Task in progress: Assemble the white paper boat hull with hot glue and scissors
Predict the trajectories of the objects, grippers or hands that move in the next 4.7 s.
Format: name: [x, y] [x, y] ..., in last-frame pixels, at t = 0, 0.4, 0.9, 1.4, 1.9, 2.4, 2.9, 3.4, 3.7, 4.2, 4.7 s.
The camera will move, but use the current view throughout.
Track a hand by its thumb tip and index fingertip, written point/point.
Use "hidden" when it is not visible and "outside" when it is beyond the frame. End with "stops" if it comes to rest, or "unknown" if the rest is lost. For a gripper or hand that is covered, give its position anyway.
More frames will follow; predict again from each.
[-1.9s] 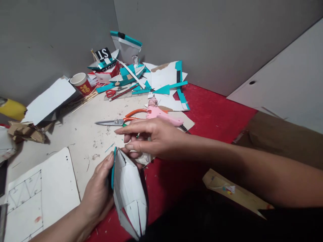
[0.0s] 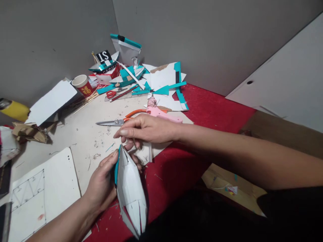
white paper boat hull with teal trim: [131, 190] [130, 190] [129, 191] [115, 179] [107, 186] [107, 187] [110, 191] [114, 189] stops
left hand: [121, 151]/[131, 149] [120, 151]/[133, 154] [121, 151]/[132, 152] [115, 150]/[116, 141] [108, 151]/[114, 154] [113, 151]/[110, 161] [115, 151]/[120, 154] [117, 154]/[118, 151] [117, 155]/[118, 156] [119, 155]/[120, 155] [119, 155]/[119, 153]
right hand: [120, 135]/[116, 143] [125, 145]/[118, 149] [123, 148]/[122, 150] [113, 133]/[116, 136] [108, 134]/[110, 138] [110, 138]/[111, 142] [112, 140]/[113, 145] [112, 143]/[113, 148] [112, 144]/[114, 149] [110, 131]/[122, 138] [112, 148]/[110, 148]

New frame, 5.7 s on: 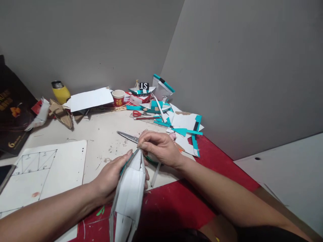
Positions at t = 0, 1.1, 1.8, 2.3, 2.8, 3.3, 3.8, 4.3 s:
white paper boat hull with teal trim: [129, 195] [124, 189] [132, 120] [131, 113] [133, 115] [133, 126] [142, 128] [135, 122]
left hand: [133, 151]/[146, 163] [141, 169]/[142, 173] [125, 135]/[118, 129] [104, 122]/[105, 112] [117, 136]/[108, 113] [121, 143]/[112, 117] [116, 133]/[112, 121] [109, 125]/[114, 121]
right hand: [139, 145]/[140, 148] [143, 152]/[140, 156] [168, 109]/[166, 117] [153, 126]/[159, 127] [151, 126]/[161, 129] [161, 117]/[164, 124] [185, 125]/[183, 126] [173, 124]/[173, 125]

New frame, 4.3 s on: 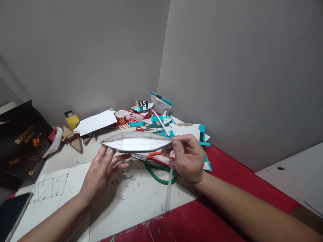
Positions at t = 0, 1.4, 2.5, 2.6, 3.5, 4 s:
white paper boat hull with teal trim: [137, 143] [148, 212] [150, 204] [150, 203] [146, 211] [140, 206]
pink hot glue gun: [172, 158] [172, 158] [172, 158] [172, 158] [172, 158] [182, 166]
right hand: [172, 142]/[172, 143] [147, 187]/[146, 189] [145, 174]/[149, 181] [146, 173]/[153, 180] [143, 182]/[150, 187] [185, 170]/[183, 156]

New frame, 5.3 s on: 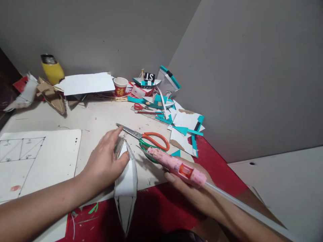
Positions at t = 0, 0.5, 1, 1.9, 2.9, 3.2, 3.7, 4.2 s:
white paper boat hull with teal trim: [126, 184] [130, 192] [130, 192] [128, 187] [131, 187] stops
pink hot glue gun: [177, 167] [190, 163] [190, 179] [161, 187] [157, 185] stops
left hand: [126, 152]/[128, 131] [138, 155]/[141, 160] [128, 131]/[121, 130] [127, 158]/[126, 155] [127, 161]/[125, 163] stops
right hand: [165, 172]/[152, 154] [188, 163]/[172, 143] [179, 186]/[166, 170] [157, 195]/[162, 194] [157, 191]/[163, 196] stops

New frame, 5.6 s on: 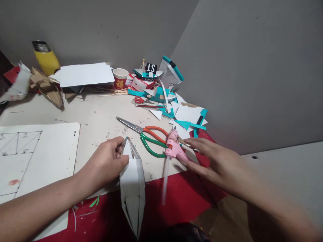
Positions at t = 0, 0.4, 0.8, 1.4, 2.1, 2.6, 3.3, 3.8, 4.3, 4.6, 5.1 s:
white paper boat hull with teal trim: [132, 185] [134, 188] [134, 188] [133, 189] [131, 183] [132, 178] [140, 168] [140, 174] [138, 175] stops
left hand: [126, 158]/[127, 156] [129, 159]/[129, 161] [129, 159]/[126, 162] [129, 160]/[128, 160] [126, 154]/[125, 155] [130, 149]/[124, 149] [132, 137]/[130, 139] [131, 143]/[134, 142] stops
right hand: [183, 158]/[179, 144] [138, 161]/[140, 168] [140, 160]/[144, 169] [137, 160]/[144, 168] [135, 154]/[142, 161] [133, 150]/[133, 150] [141, 145]/[134, 143] [134, 141]/[136, 147] stops

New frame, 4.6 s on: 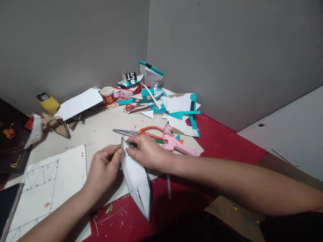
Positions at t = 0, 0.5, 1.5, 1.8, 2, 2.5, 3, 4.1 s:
white paper boat hull with teal trim: [136, 177] [136, 178] [134, 172] [134, 175] [134, 176] [136, 175] [136, 175] [128, 178]
left hand: [124, 150]/[129, 147] [124, 150]/[129, 148] [122, 148]/[118, 144] [121, 148]/[119, 147] [122, 148]/[120, 147] [116, 140]/[121, 139] [117, 142]/[124, 139] [123, 152]/[125, 149]
right hand: [129, 149]/[133, 153] [129, 149]/[132, 154] [126, 146]/[127, 150] [127, 147]/[129, 152] [128, 147]/[131, 152] [127, 147]/[131, 150] [126, 147]/[125, 150] [125, 146]/[128, 149]

